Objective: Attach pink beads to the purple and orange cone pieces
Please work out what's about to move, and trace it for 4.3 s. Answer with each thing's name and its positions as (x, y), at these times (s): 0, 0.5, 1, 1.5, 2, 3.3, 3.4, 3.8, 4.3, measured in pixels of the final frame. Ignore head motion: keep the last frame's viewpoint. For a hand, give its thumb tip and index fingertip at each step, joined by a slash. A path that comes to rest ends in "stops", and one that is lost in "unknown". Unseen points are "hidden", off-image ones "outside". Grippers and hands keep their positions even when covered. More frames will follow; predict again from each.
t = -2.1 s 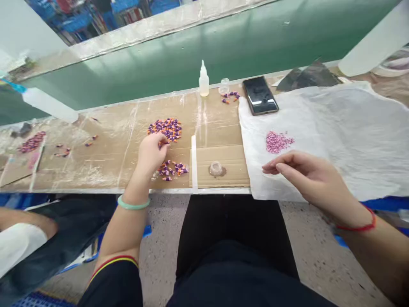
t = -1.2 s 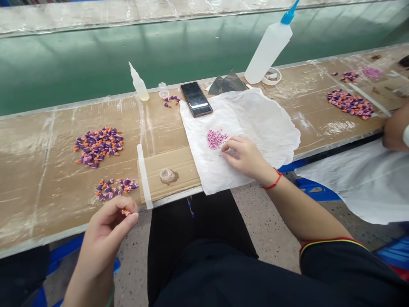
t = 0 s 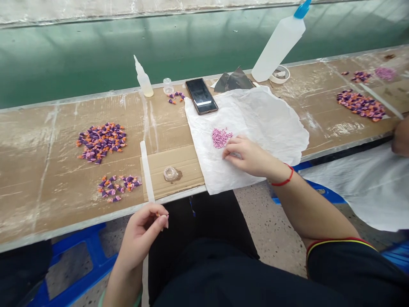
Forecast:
purple and orange cone piece: (161, 216) (163, 215) (170, 211) hidden hidden (161, 197) (160, 197) (152, 200) (154, 204)
small pink bead: hidden hidden hidden (209, 177) (208, 183) hidden hidden (163, 192) (164, 200)
left hand: (164, 213)/(166, 219) (166, 212)/(166, 217) (174, 208)/(174, 218) (206, 179)/(210, 184) (205, 185)/(205, 193) (169, 195)/(168, 197) (168, 195)/(167, 197) (153, 202)/(153, 200) (157, 207)/(156, 205)
right hand: (227, 154)/(226, 161) (226, 153)/(224, 157) (223, 153)/(223, 159) (213, 173)/(214, 179) (213, 180)/(216, 186) (174, 170)/(178, 174) (174, 170)/(178, 174) (164, 192)/(170, 194) (167, 199)/(169, 206)

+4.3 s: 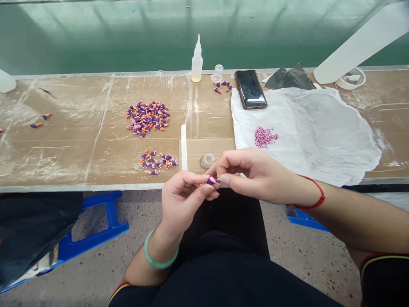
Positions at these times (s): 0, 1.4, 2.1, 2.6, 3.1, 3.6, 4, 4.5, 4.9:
purple and orange cone piece: hidden hidden (139, 136) (145, 134) (159, 169) (186, 184) (194, 191) (204, 196) (237, 198)
left hand: (216, 184)/(210, 183) (214, 180)/(210, 177) (141, 137)/(140, 137) (145, 140)/(149, 139) (166, 173)/(162, 169) (201, 186)/(195, 185) (197, 192)/(195, 193) (206, 195)/(204, 201) (238, 190)/(234, 200)
right hand: (220, 180)/(222, 187) (238, 168)/(231, 173) (276, 159)/(265, 164) (289, 154)/(277, 158) (284, 157)/(280, 160) (269, 157)/(271, 160) (272, 157)/(270, 158) (268, 155)/(273, 160) (289, 159)/(284, 165)

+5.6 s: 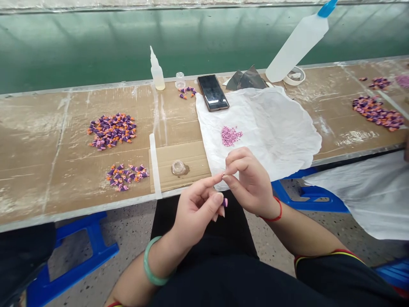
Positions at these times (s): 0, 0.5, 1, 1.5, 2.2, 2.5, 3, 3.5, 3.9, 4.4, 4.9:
purple and orange cone piece: (225, 202) (217, 198) (214, 196) (196, 191) (175, 186) (170, 183) (167, 184) (164, 191) (169, 193) (170, 193) (174, 194)
small pink bead: (224, 175) (214, 188) (211, 188) (213, 193) (189, 165) (186, 169) (181, 175) (175, 184) (176, 189) (178, 190) (180, 192)
left hand: (224, 192)/(227, 176) (220, 188)/(218, 192) (217, 187)/(212, 194) (207, 195)/(210, 203) (180, 187)/(180, 188) (177, 183)/(175, 184) (175, 184)/(173, 185) (169, 195)/(162, 196) (173, 198)/(165, 199) (175, 199)/(167, 200) (178, 199)/(171, 199)
right hand: (223, 174)/(227, 180) (218, 186)/(218, 193) (216, 185)/(212, 194) (217, 191)/(220, 200) (193, 167)/(197, 174) (184, 164)/(187, 169) (184, 164)/(188, 170) (173, 183)/(179, 190) (173, 187)/(182, 195) (176, 187)/(184, 196) (184, 190)/(187, 199)

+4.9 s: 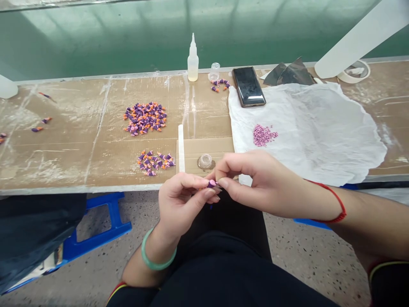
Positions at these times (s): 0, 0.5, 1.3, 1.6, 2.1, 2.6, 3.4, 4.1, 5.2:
purple and orange cone piece: (212, 184) (212, 186) (219, 199) (220, 196) hidden hidden hidden hidden hidden
purple and orange cone piece: hidden hidden hidden hidden hidden (132, 129) (144, 125) (187, 181) (224, 189)
small pink bead: (217, 183) (216, 186) (224, 200) (225, 197) hidden hidden hidden hidden hidden
left hand: (216, 190)/(209, 189) (218, 192)/(213, 191) (224, 205)/(222, 200) (226, 203)/(223, 199) (165, 167)/(165, 168) (136, 133)/(133, 135) (153, 131)/(145, 124) (195, 183)/(189, 182) (228, 185)/(225, 193)
right hand: (221, 182)/(224, 191) (222, 183)/(227, 199) (228, 199)/(227, 210) (230, 194)/(230, 210) (251, 166)/(244, 171) (256, 165)/(249, 169) (266, 163)/(259, 168) (270, 148)/(267, 149) (265, 155)/(266, 162)

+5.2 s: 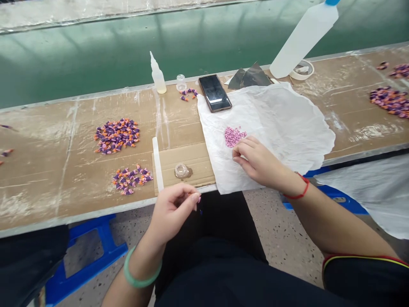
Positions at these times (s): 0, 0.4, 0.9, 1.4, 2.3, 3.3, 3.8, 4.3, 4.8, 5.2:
purple and orange cone piece: (197, 198) (203, 197) (209, 196) (216, 195) hidden (165, 190) (170, 191) (173, 195) (177, 195) (178, 195)
small pink bead: hidden (219, 181) (217, 187) (217, 188) (215, 190) (192, 187) (180, 186) (181, 192) stops
left hand: (200, 194)/(199, 202) (218, 185)/(222, 191) (214, 190)/(214, 198) (218, 188)/(214, 199) (209, 190)/(211, 200) (174, 187)/(173, 193) (174, 196)/(170, 195) (177, 199)/(172, 198) (180, 202)/(174, 200) (182, 201)/(177, 198)
right hand: (235, 157)/(237, 163) (225, 180)/(224, 191) (221, 185)/(223, 194) (219, 189)/(222, 197) (219, 188)/(223, 196) (186, 168)/(190, 172) (176, 189)/(184, 191) (181, 189)/(188, 196) (185, 192)/(190, 200) (188, 192)/(192, 203)

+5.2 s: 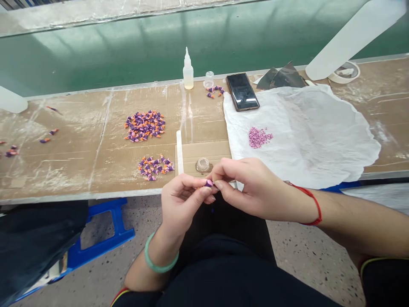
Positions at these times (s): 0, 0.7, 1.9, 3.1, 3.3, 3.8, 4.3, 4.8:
purple and orange cone piece: hidden hidden (130, 141) (181, 183) (191, 189) (198, 194) (204, 196) (209, 197)
left hand: (216, 188)/(206, 187) (208, 182)/(201, 179) (133, 144)/(132, 141) (186, 184)/(180, 180) (195, 193)/(191, 190) (199, 193)/(197, 195) (204, 192)/(204, 197) (209, 193)/(211, 199)
right hand: (218, 182)/(222, 193) (213, 181)/(213, 182) (242, 157)/(241, 162) (264, 150)/(263, 150) (261, 148)/(259, 150) (257, 146)/(255, 151) (257, 146)/(254, 152) (255, 147)/(252, 153)

